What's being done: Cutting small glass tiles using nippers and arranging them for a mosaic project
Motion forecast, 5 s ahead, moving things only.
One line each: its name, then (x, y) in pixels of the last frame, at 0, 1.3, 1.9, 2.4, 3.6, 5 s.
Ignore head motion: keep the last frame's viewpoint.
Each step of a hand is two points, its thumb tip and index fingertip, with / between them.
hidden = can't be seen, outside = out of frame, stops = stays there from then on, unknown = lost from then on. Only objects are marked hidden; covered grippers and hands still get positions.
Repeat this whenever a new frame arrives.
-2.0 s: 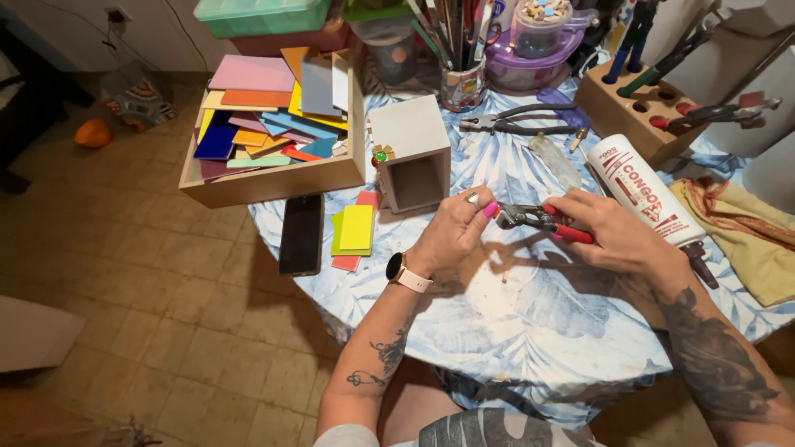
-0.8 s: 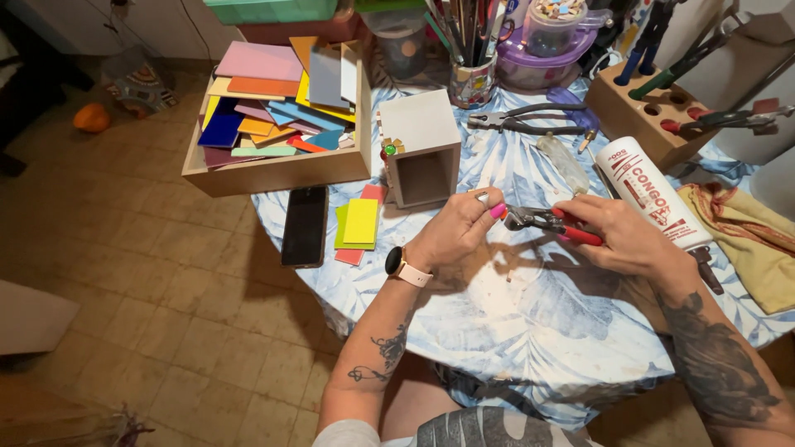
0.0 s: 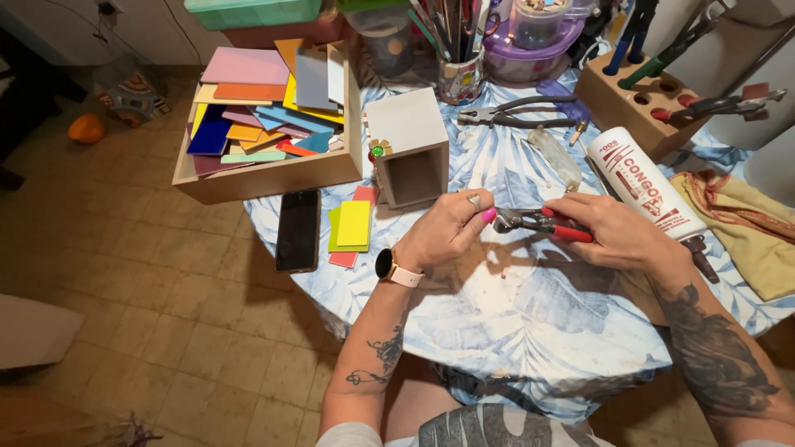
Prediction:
small rounded orange glass piece: (494, 220) (498, 203) (497, 208) (495, 210) (501, 207) hidden
right hand: (557, 240)/(543, 208) (574, 231)/(568, 221) (560, 234)/(543, 201) (560, 237)/(543, 206) (564, 231)/(550, 205) (560, 238)/(542, 206)

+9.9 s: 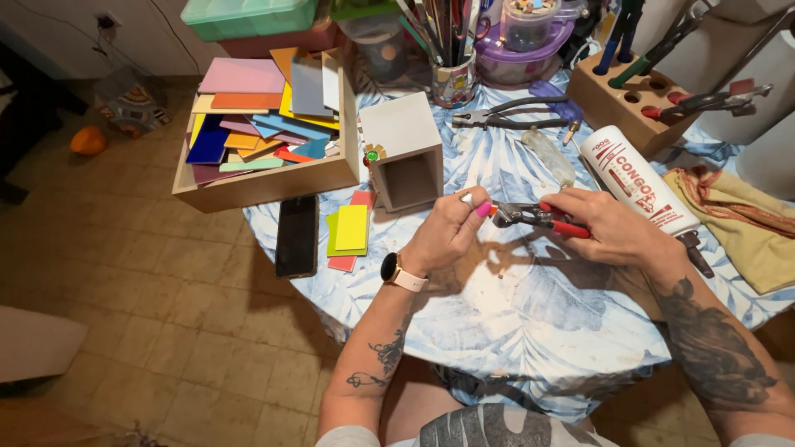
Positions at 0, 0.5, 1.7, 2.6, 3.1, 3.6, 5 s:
left hand: (488, 204)/(466, 227) (489, 202)/(484, 219) (485, 206)/(470, 223) (486, 201)/(485, 218) (486, 201)/(483, 217) (486, 201)/(484, 219) (488, 215)/(476, 227)

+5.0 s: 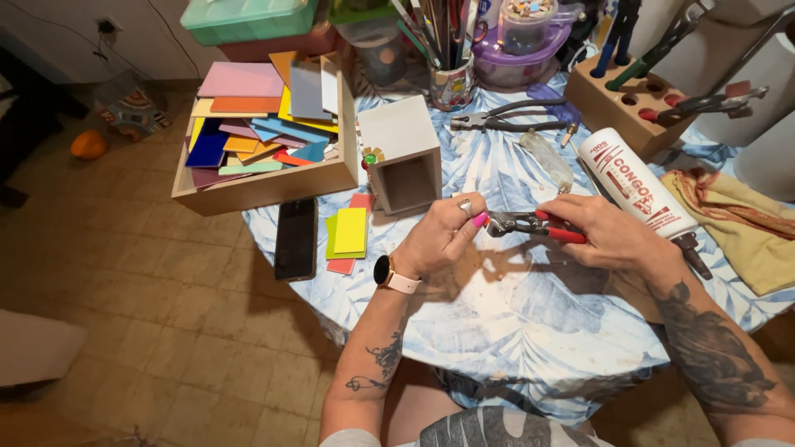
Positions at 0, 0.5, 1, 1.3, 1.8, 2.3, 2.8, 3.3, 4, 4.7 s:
small rounded orange glass piece: (487, 222) (487, 226) (488, 227) (488, 228) (489, 228) (488, 229) (483, 204) stops
left hand: (485, 216)/(473, 229) (486, 220)/(474, 231) (487, 220)/(475, 231) (488, 220)/(476, 231) (489, 222)/(479, 232) (487, 222)/(476, 233) (477, 199)/(476, 220) (476, 199)/(475, 215) (483, 203)/(478, 220) (477, 200)/(480, 215)
right hand: (564, 247)/(535, 215) (559, 245)/(531, 214) (560, 246)/(532, 213) (565, 249)/(534, 216) (562, 247)/(532, 215) (568, 244)/(545, 225) (548, 238)/(525, 207) (539, 243)/(521, 210) (554, 239)/(538, 206) (542, 234)/(533, 210)

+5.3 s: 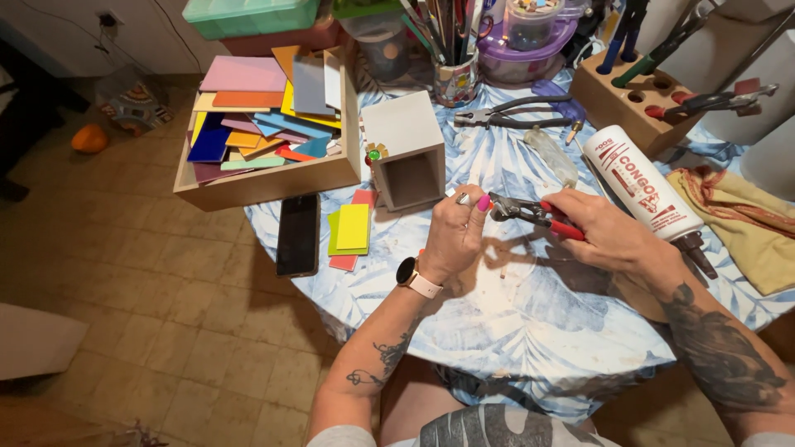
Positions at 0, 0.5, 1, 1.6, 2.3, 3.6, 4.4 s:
left hand: (485, 199)/(487, 213) (485, 201)/(485, 214) (494, 206)/(473, 231) (495, 206)/(483, 227) (493, 205)/(483, 230) (493, 206)/(475, 233) (495, 207)/(475, 235)
right hand: (550, 231)/(541, 212) (562, 238)/(539, 203) (566, 242)/(542, 202) (574, 240)/(544, 207) (565, 241)/(540, 207) (570, 241)/(543, 202) (575, 240)/(545, 207)

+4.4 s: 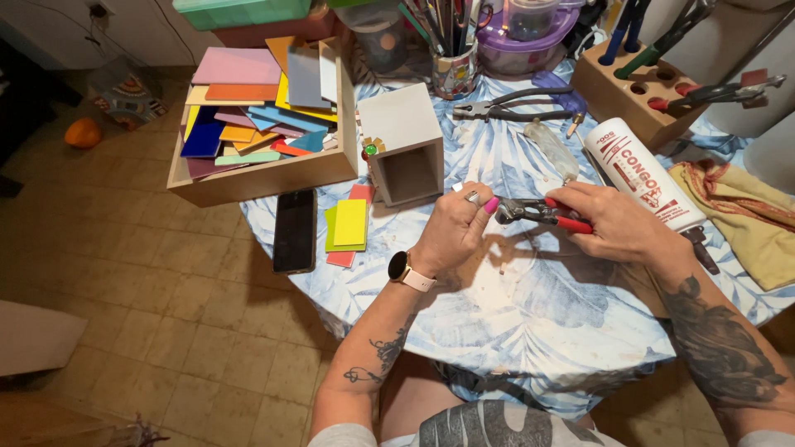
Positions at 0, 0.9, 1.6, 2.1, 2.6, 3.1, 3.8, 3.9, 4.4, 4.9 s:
red-handled tile nippers: (542, 212) (559, 170) (554, 171) (556, 167) (553, 165) (554, 165) (549, 166) (551, 159) (546, 165) (527, 198)
small rounded orange glass piece: (497, 207) (491, 186) (482, 186) (439, 220) (404, 249) stops
small square orange glass tile: hidden hidden hidden hidden hidden hidden (507, 218) (507, 206) (492, 178) (482, 181)
left hand: (494, 202)/(473, 230) (488, 181)/(505, 193) (480, 180)/(493, 191) (417, 255)/(402, 255) (396, 248)/(388, 241) (458, 271)/(460, 262) (502, 226)/(508, 212) (503, 216)/(509, 200) (488, 177)/(491, 174) (474, 182)/(480, 177)
right hand: (575, 234)/(545, 201) (544, 215)/(548, 222) (545, 218)/(555, 223) (555, 211)/(537, 202) (553, 213)/(535, 202) (551, 208)/(531, 198) (549, 207)/(540, 206) (554, 195)/(546, 195) (553, 195)/(550, 187) (543, 219)/(535, 193)

